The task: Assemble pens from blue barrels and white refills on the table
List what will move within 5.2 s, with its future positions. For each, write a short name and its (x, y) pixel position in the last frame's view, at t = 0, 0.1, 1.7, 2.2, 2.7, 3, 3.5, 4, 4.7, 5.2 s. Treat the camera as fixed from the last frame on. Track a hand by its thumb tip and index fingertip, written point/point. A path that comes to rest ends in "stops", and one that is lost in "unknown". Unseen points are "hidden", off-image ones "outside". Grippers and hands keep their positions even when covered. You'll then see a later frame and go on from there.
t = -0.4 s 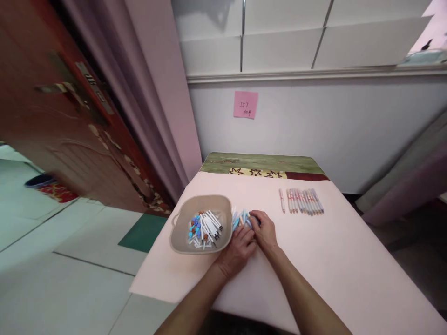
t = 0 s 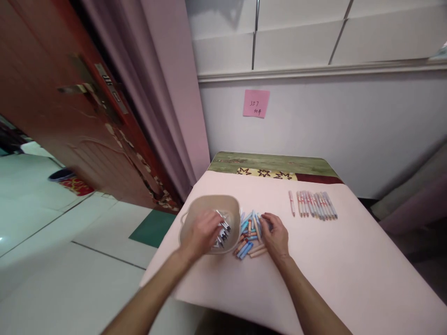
light blue pen barrel: (258, 228) (258, 230) (278, 239) stops
bunch of white refills: (221, 229) (218, 227) (212, 231) (212, 212) (221, 204) (230, 199) (228, 199) (215, 208) (216, 215) (288, 224)
left hand: (223, 231)/(227, 228) (210, 222)/(217, 218) (211, 216)/(214, 216) (201, 192)/(210, 195) (208, 209)/(212, 209) (212, 234)/(215, 232) (209, 222)/(212, 223) (203, 214)/(207, 212) (215, 189)/(221, 194) (225, 250)/(228, 251)
right hand: (263, 221)/(262, 217) (263, 221)/(262, 217) (212, 222)/(215, 217) (205, 219)/(205, 231) (212, 210)/(211, 213) (221, 205)/(219, 210) (221, 205)/(220, 209) (207, 212)/(207, 221) (203, 216)/(208, 225) (285, 225)/(287, 230)

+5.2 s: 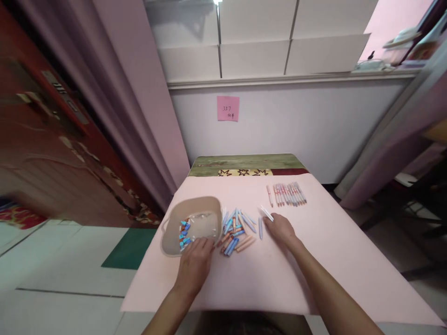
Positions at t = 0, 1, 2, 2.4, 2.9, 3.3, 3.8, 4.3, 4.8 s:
pile of blue and tan pen barrels: (236, 233) (230, 230) (232, 219) (229, 215) (229, 215) (224, 218) (222, 217) (224, 221) (225, 222)
bunch of white refills: (267, 215) (214, 222) stops
pale pink patterned pen: (270, 195) (270, 195) (270, 195) (270, 195) (268, 192) (269, 196) (262, 207) (268, 217) (267, 219)
left hand: (212, 250)/(215, 250) (209, 255)/(214, 244) (251, 239)/(255, 226) (246, 224)/(248, 219) (247, 227)/(250, 219) (247, 226)/(249, 224) (243, 220)/(246, 216) (246, 231)/(248, 225) (209, 239)/(206, 234)
right hand: (265, 216)/(267, 221) (241, 212)/(236, 211) (251, 218)/(247, 213) (244, 215)/(240, 212) (274, 192)/(275, 194) (272, 201)/(274, 202) (268, 213)/(270, 218) (272, 225)/(271, 230) (271, 229)/(271, 233)

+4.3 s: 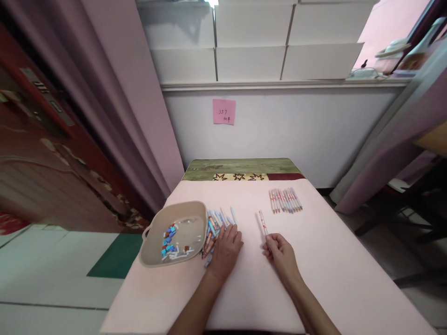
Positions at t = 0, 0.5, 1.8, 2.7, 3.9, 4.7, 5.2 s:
pale pink patterned pen: (264, 226) (263, 228) (259, 228) (254, 230) (238, 231) hidden hidden
white pen refill: hidden hidden hidden (263, 234) (269, 240) (253, 223) (258, 225)
left hand: (240, 242)/(243, 235) (201, 252)/(197, 247) (257, 218)/(256, 218) (242, 219)/(241, 219) (248, 231)/(250, 239) (245, 240)/(247, 241) (241, 234)/(242, 234)
right hand: (267, 237)/(267, 241) (266, 241)/(266, 244) (271, 236)/(269, 240) (280, 241)/(281, 242) (274, 246)/(274, 243) (253, 227)/(252, 229) (274, 205)/(275, 205)

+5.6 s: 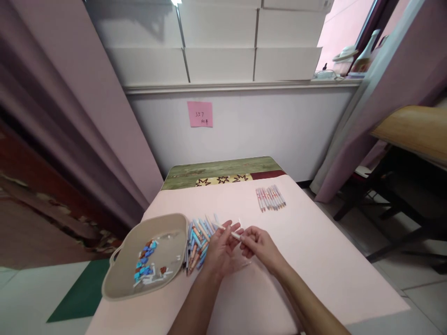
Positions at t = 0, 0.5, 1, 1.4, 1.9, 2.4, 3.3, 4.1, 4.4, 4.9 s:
pale peach patterned pen: (232, 234) (232, 239) (234, 240) (236, 240) (219, 229) (221, 232) (228, 240) hidden hidden hidden
pale patterned pen: (259, 200) (259, 200) (259, 200) (259, 200) (259, 200) (259, 200) (259, 200) (254, 197) (228, 236) (231, 242)
left hand: (230, 226)/(231, 223) (233, 228)/(233, 227) (234, 229)/(233, 228) (235, 229)/(233, 229) (220, 227)/(219, 225) (229, 234)/(225, 238) (226, 241)/(221, 244) (230, 235)/(227, 236) (229, 228)/(229, 225) (230, 233)/(229, 232)
right hand: (242, 232)/(242, 237) (244, 239)/(243, 248) (242, 246)/(244, 248) (248, 240)/(243, 251) (256, 243)/(257, 242) (256, 244)/(261, 255) (246, 237)/(246, 240) (260, 205)/(261, 207) (239, 241)/(240, 249) (241, 246)/(240, 255)

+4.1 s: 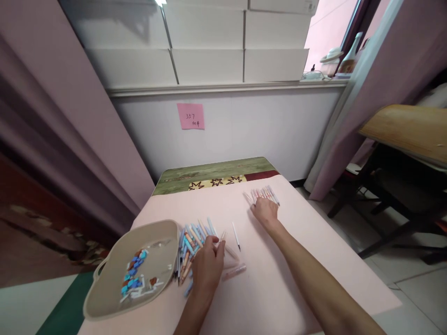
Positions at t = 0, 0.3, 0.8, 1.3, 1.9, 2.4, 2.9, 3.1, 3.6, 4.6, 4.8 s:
pale patterned pen: (248, 200) (220, 244) (223, 253) (222, 253) (223, 248) (212, 249) (219, 248) hidden hidden hidden hidden
pale lilac patterned pen: hidden (253, 203) (253, 203) (253, 203) (253, 203) (253, 203) (253, 203) (253, 203) (253, 203) (219, 248) (219, 249)
left hand: (223, 241)/(220, 242) (221, 234)/(221, 231) (222, 240)/(221, 238) (221, 239)/(220, 237) (221, 238)/(221, 237) (212, 240)/(211, 241) (222, 251)/(219, 252) (222, 251)/(219, 254) (221, 252)/(214, 256) (223, 241)/(222, 238) (221, 240)/(220, 238)
right hand: (254, 208)/(255, 210) (232, 248)/(233, 255) (233, 252)/(233, 262) (234, 257)/(235, 258) (236, 249)/(233, 261) (245, 249)/(246, 249) (243, 249)/(245, 253) (247, 256)/(251, 262) (245, 233)/(245, 232) (231, 256)/(230, 269) (232, 257)/(231, 266)

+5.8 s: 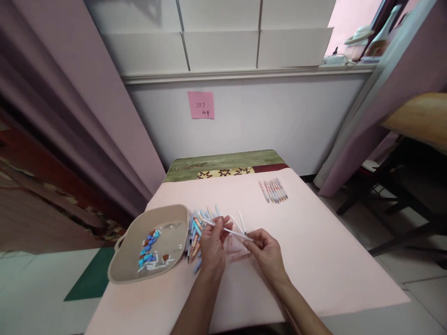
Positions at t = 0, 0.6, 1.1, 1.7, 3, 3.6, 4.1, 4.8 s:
pale patterned pen: (264, 192) (264, 192) (263, 190) (231, 232) (234, 241) (236, 250) (234, 242) (236, 234)
left hand: (223, 219)/(222, 219) (225, 230)/(221, 231) (224, 233)/(219, 234) (229, 223)/(230, 220) (236, 231)/(238, 231) (233, 234)/(237, 234) (233, 229)/(232, 228) (233, 225)/(232, 225)
right hand: (245, 240)/(248, 240) (249, 234)/(251, 237) (262, 202)/(264, 202) (241, 233)/(241, 240) (245, 239)/(242, 255) (240, 254)/(235, 265) (240, 248)/(241, 251) (244, 241)/(243, 244)

